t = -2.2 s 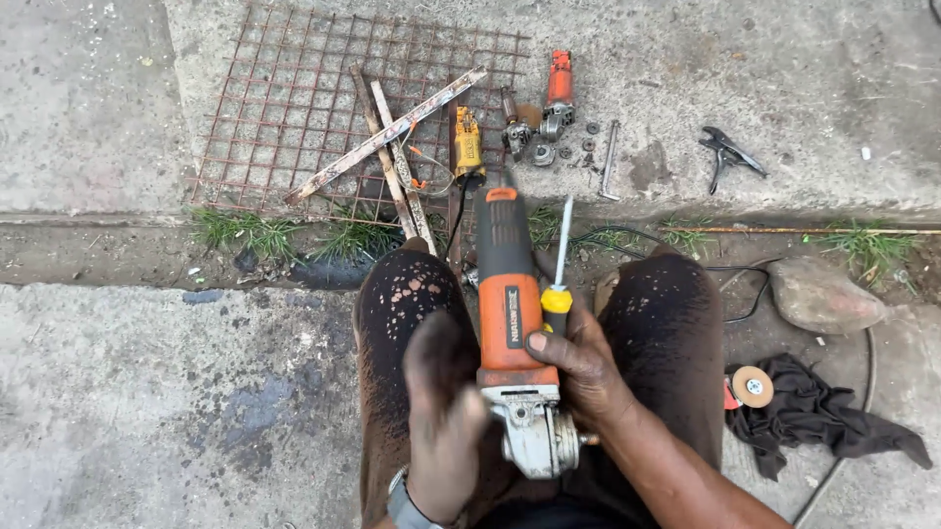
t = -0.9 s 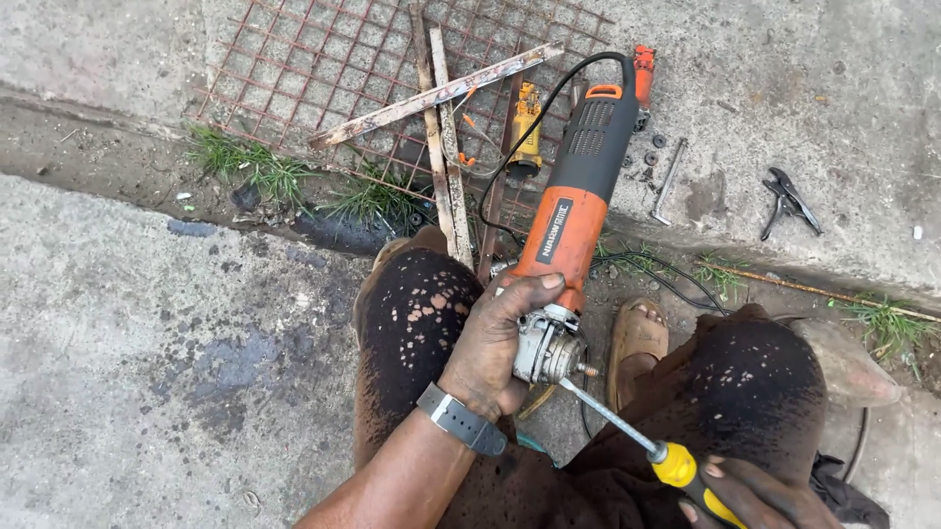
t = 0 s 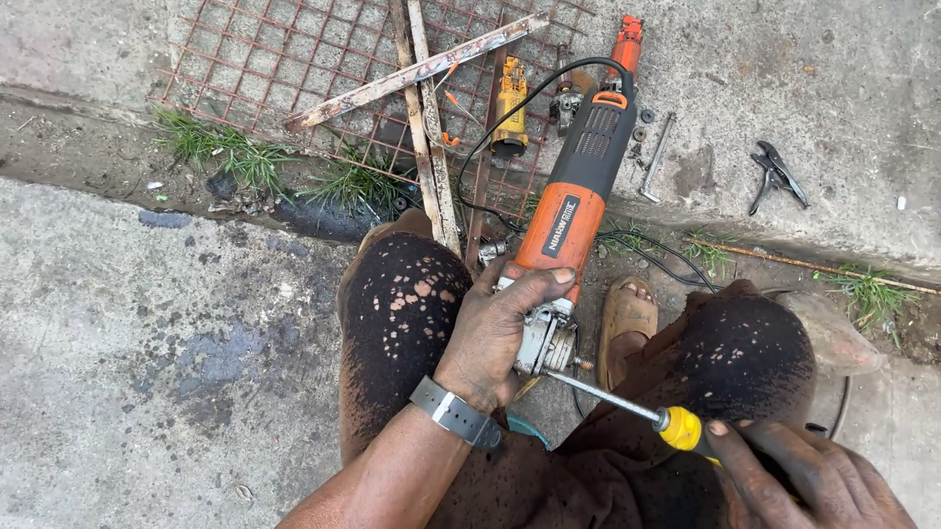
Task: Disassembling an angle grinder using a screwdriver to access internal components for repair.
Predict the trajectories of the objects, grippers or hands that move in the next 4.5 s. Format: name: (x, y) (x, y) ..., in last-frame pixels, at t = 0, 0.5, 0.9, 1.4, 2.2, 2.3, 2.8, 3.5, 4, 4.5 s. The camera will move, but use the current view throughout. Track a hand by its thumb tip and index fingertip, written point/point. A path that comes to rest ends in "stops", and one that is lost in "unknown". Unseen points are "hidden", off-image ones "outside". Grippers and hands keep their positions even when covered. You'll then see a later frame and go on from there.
large orange and grey angle grinder: (568, 220) (575, 223) (570, 218) (557, 198) (574, 204) (581, 205) (588, 212) (574, 210) (588, 220) (590, 223)
yellow and black screwdriver: (673, 425) (671, 422) (654, 438) (643, 458) (659, 451) (666, 451) (672, 453) (677, 456) (665, 455) (653, 456)
left hand: (554, 283)/(544, 261) (557, 285)/(537, 257) (554, 282)/(532, 256) (530, 275)/(539, 254) (547, 286)/(543, 260) (550, 287)/(544, 259) (556, 294)/(547, 253) (548, 285)/(542, 275) (556, 297)/(525, 256) (559, 299)/(538, 256)
right hand: (729, 464)/(718, 432) (726, 475)/(710, 441) (691, 502)/(682, 442) (685, 507)/(679, 468) (717, 522)/(700, 465) outside/(710, 456) (725, 516)/(705, 450) (716, 468)/(753, 483) (710, 512)/(700, 445) (705, 505)/(690, 455)

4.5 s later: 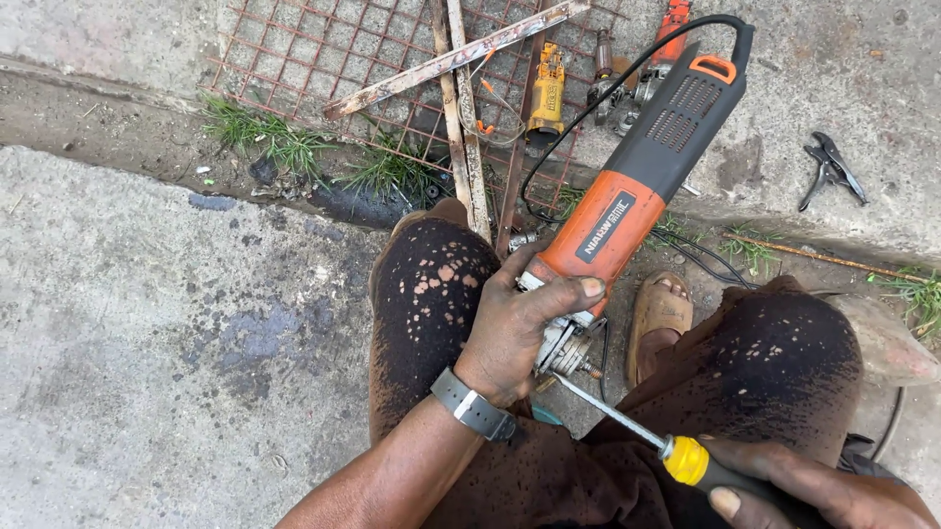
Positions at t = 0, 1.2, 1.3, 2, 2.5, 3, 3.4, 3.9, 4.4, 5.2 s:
large orange and grey angle grinder: (619, 213) (610, 211) (618, 205) (601, 204) (601, 200) (603, 202) (603, 200) (604, 202) (606, 207) (610, 210)
yellow and black screwdriver: (678, 456) (677, 452) (677, 452) (675, 434) (677, 443) (680, 443) (682, 445) (684, 446) (683, 445) (667, 453)
left hand: (583, 291)/(564, 247) (584, 281)/(557, 278) (581, 281)/(561, 279) (572, 273)/(559, 249) (573, 271)/(561, 256) (573, 272)/(564, 247) (572, 270)/(563, 248) (587, 272)/(565, 259) (573, 277)/(566, 259) (572, 280)/(564, 257)

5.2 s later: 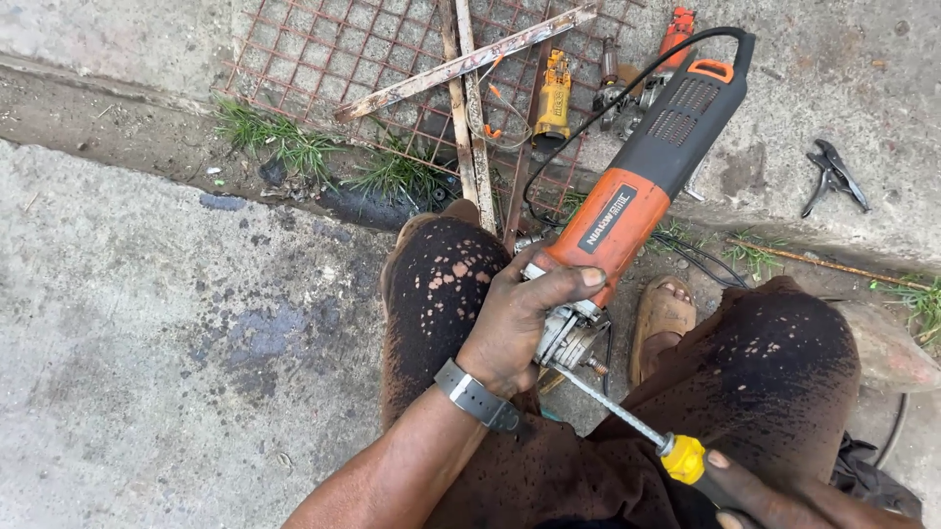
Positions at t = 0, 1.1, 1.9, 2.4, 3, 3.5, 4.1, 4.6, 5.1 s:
yellow and black screwdriver: (676, 454) (688, 448) (669, 442) (694, 438) (690, 445) (691, 449) (698, 453) (686, 464) (685, 457)
left hand: (584, 277)/(576, 256) (586, 278)/(555, 246) (576, 269)/(570, 251) (582, 269)/(571, 263) (584, 269)/(575, 263) (589, 276)/(580, 258) (590, 278)/(555, 247) (590, 284)/(556, 245) (592, 288)/(572, 243)
right hand: (750, 525)/(721, 468) (733, 474)/(769, 476) (734, 488)/(718, 450) (747, 492)/(740, 454) (746, 503)/(741, 460) (755, 518)/(739, 462) (734, 472)/(772, 497) (750, 521)/(722, 472) (750, 492)/(713, 454)

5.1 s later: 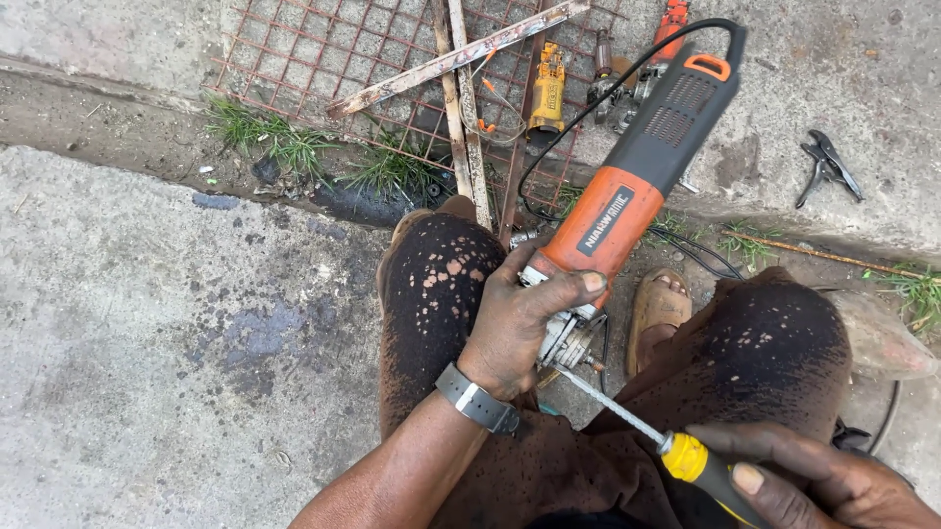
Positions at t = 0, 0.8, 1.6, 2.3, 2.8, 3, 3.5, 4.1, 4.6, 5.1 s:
large orange and grey angle grinder: (619, 207) (606, 211) (608, 213) (609, 203) (608, 214) (604, 213) (600, 212) (600, 213) (597, 214) (592, 210)
yellow and black screwdriver: (678, 453) (669, 452) (679, 446) (676, 445) (685, 447) (684, 446) (709, 424) (687, 426) stops
left hand: (580, 287)/(560, 242) (577, 281)/(569, 252) (572, 281)/(540, 252) (571, 279)/(566, 264) (579, 280)/(556, 284) (577, 279)/(563, 272) (561, 289)/(557, 263) (564, 295)/(556, 256) (567, 299)/(549, 249) (566, 297)/(549, 249)
right hand: (741, 486)/(705, 449) (739, 518)/(708, 462) (755, 515)/(752, 459) (723, 498)/(734, 481) (739, 493)/(746, 473) (743, 493)/(750, 483) (765, 493)/(782, 448) (754, 485)/(756, 455) (762, 482)/(753, 453) (742, 476)/(757, 455)

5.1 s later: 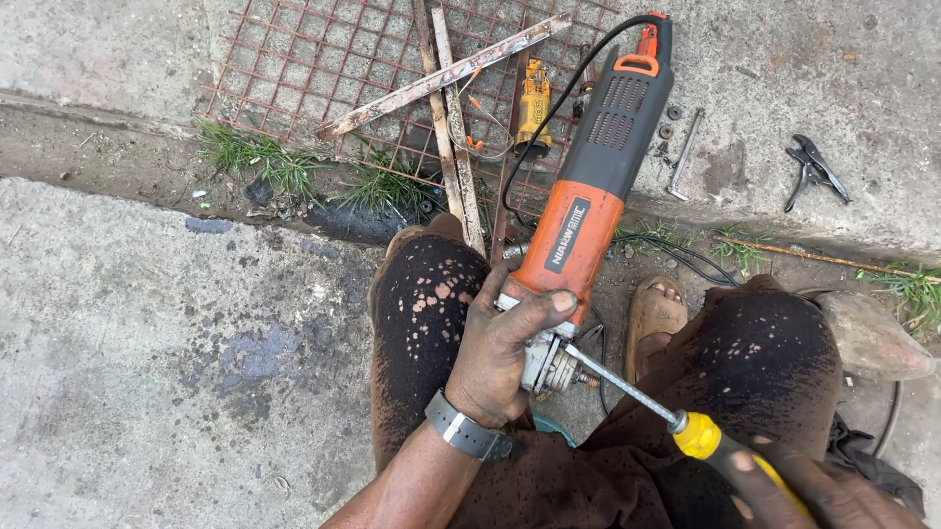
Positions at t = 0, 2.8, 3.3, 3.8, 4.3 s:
large orange and grey angle grinder: (581, 220) (517, 259) (530, 254) stops
yellow and black screwdriver: (690, 431) hidden hidden (633, 485) (628, 487)
left hand: (557, 308)/(542, 260) (498, 366)/(482, 297) stops

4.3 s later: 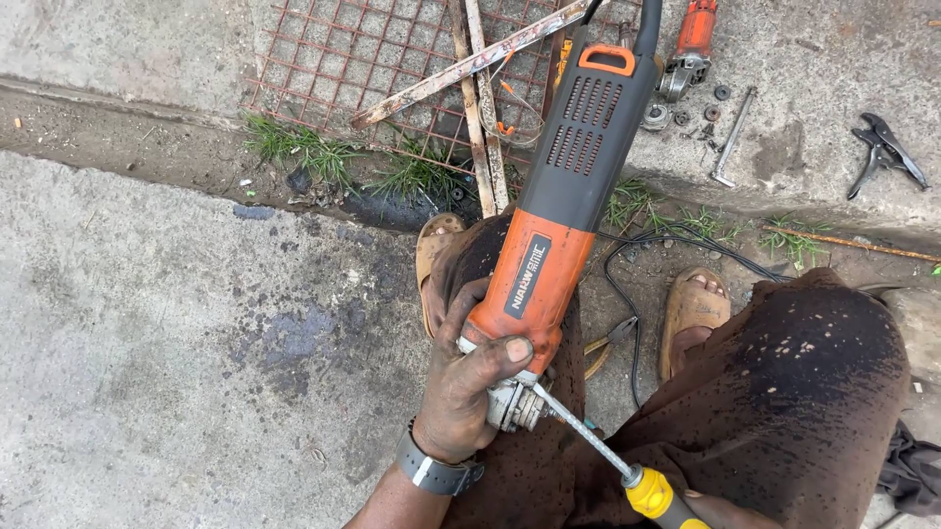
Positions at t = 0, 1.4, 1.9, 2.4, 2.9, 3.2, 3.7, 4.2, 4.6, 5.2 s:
large orange and grey angle grinder: (550, 244) (561, 230) stops
yellow and black screwdriver: (643, 486) (661, 450) (654, 456) (654, 446) (649, 449) (655, 442) (655, 447) (667, 435) stops
left hand: (518, 352)/(506, 285) (527, 328)/(523, 273) (523, 330)/(519, 272) (524, 322)/(510, 268) (525, 323)/(517, 268) (525, 316)/(508, 262) (532, 321)/(513, 266) stops
right hand: (631, 402)/(640, 416) (706, 496)/(720, 474) (724, 497)/(699, 460) (682, 479)/(722, 460) (713, 485)/(691, 454) (712, 520)/(701, 451) (716, 486)/(695, 450) (699, 471)/(717, 480) (745, 477)/(697, 431) (739, 457)/(688, 429)

